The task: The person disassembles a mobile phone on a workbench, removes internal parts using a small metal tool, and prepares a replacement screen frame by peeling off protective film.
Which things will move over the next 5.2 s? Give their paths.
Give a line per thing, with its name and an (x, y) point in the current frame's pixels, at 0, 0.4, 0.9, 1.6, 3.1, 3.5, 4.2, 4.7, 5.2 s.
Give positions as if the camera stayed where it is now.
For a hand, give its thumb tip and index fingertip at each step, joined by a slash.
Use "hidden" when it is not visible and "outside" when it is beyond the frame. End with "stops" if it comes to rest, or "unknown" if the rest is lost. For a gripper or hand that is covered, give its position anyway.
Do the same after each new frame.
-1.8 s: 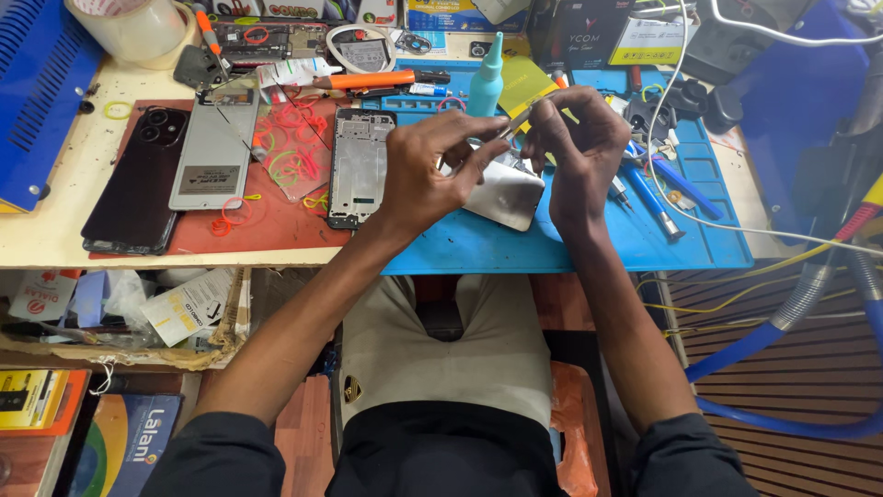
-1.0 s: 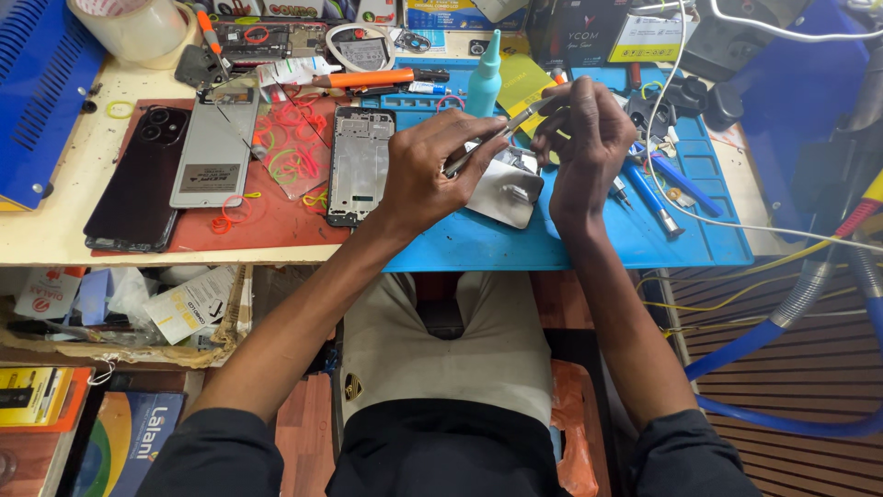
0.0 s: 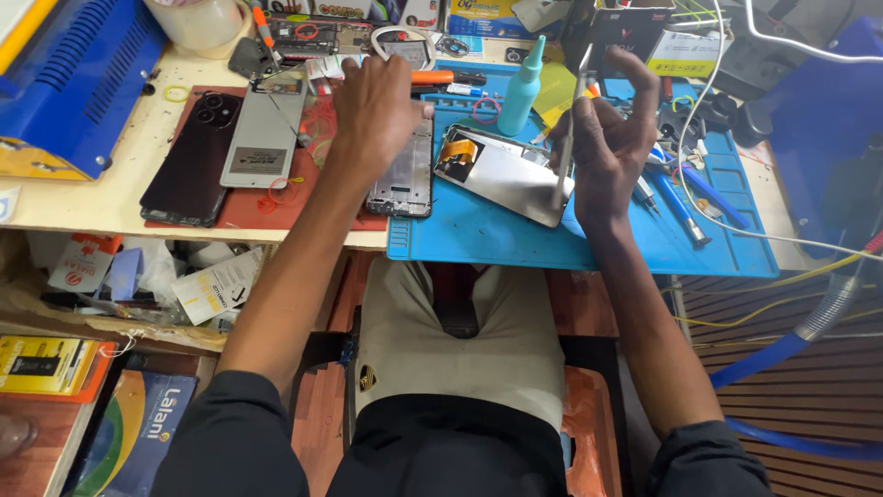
slim metal craft knife: (570, 135) (565, 150) (577, 156) (573, 154) (531, 162) (539, 164) (547, 168) (542, 168) (530, 167)
phone frame with metal plate and black rim: (406, 160) (403, 160) (467, 154) (520, 142) (544, 131) (542, 134) (540, 123) (532, 122) (540, 130)
left hand: (434, 109)/(408, 86) (419, 123)/(389, 73) (464, 98)/(464, 58) (513, 177)/(522, 95) (502, 176)/(510, 97) (506, 180)/(506, 99) (510, 165)/(504, 79) (513, 166)/(500, 77) (502, 168)/(502, 90)
right hand: (583, 102)/(596, 75) (575, 126)/(557, 108) (585, 125)/(589, 109) (531, 125)/(535, 107) (502, 149)/(499, 135) (508, 144)/(503, 130) (517, 144)/(508, 127) (508, 143)/(504, 129) (502, 151)/(495, 135)

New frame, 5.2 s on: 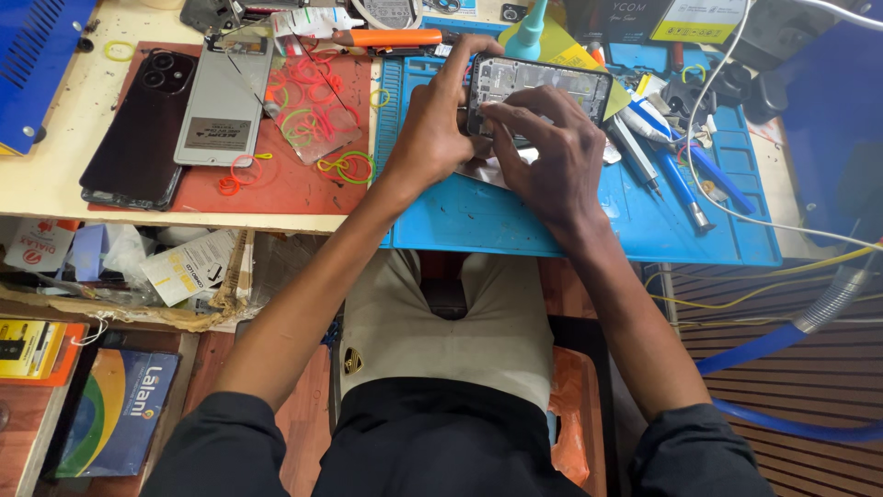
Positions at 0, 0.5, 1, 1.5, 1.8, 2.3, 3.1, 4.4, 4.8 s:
right hand: (495, 123)/(487, 105) (495, 128)/(485, 108) (494, 131)/(484, 111) (494, 131)/(485, 114) (493, 133)/(482, 117) (494, 134)/(484, 119) (494, 134)/(481, 121) (492, 141)/(482, 132) (494, 134)/(483, 121)

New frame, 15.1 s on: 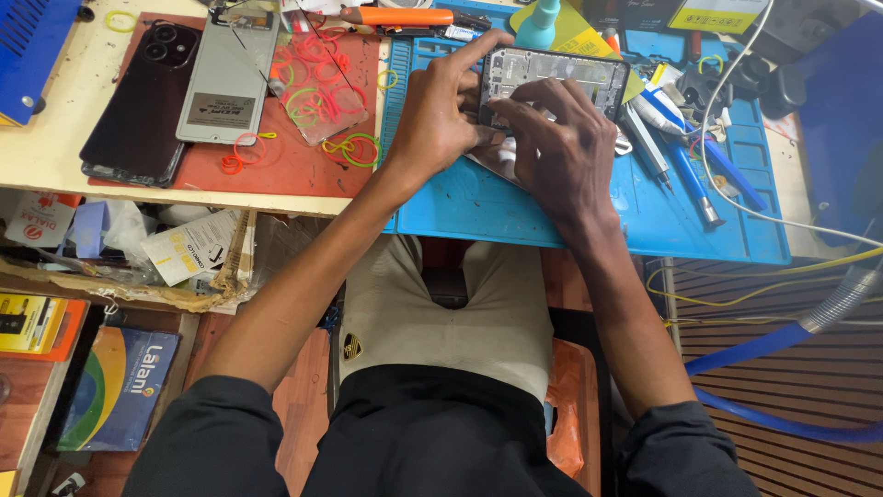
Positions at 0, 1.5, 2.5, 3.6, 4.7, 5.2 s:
slim metal craft knife: (548, 117) (546, 122) hidden hidden hidden (537, 103)
phone frame with metal plate and black rim: (553, 90) (553, 92) (555, 60) (414, 66) (481, 119) (496, 139)
left hand: (499, 135)/(513, 35) (500, 134)/(512, 37) (528, 116)/(508, 8) outside (417, 21)/(483, 16) (441, 34)/(504, 31)
right hand: (515, 121)/(494, 105) (510, 127)/(493, 112) (590, 83)/(583, 63) (503, 157)/(520, 86) (592, 68)/(584, 35) (507, 84)/(498, 58)

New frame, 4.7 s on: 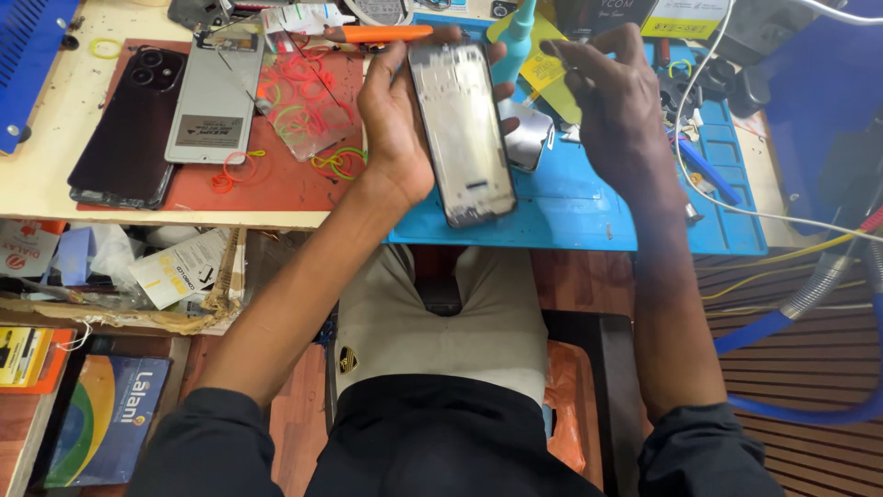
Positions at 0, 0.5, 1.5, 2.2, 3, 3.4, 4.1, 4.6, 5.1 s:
slim metal craft knife: hidden (512, 114) (492, 100) (497, 97) (503, 93) (498, 97) (508, 98) stops
phone frame with metal plate and black rim: (461, 131) (477, 149) (477, 147) (477, 149) (477, 147) (475, 150) stops
left hand: (395, 43)/(457, 36) (418, 53)/(478, 48) (428, 50)/(499, 40) (432, 55)/(490, 56) (442, 53)/(507, 40) (440, 56)/(494, 57) (440, 68)/(490, 70) (439, 70)/(494, 71) (442, 71)/(485, 76)
right hand: (562, 79)/(552, 49) (483, 97)/(473, 73) (463, 90)/(455, 63) (466, 88)/(457, 74) (470, 75)/(467, 52) (469, 82)/(460, 63) (477, 81)/(468, 62) stops

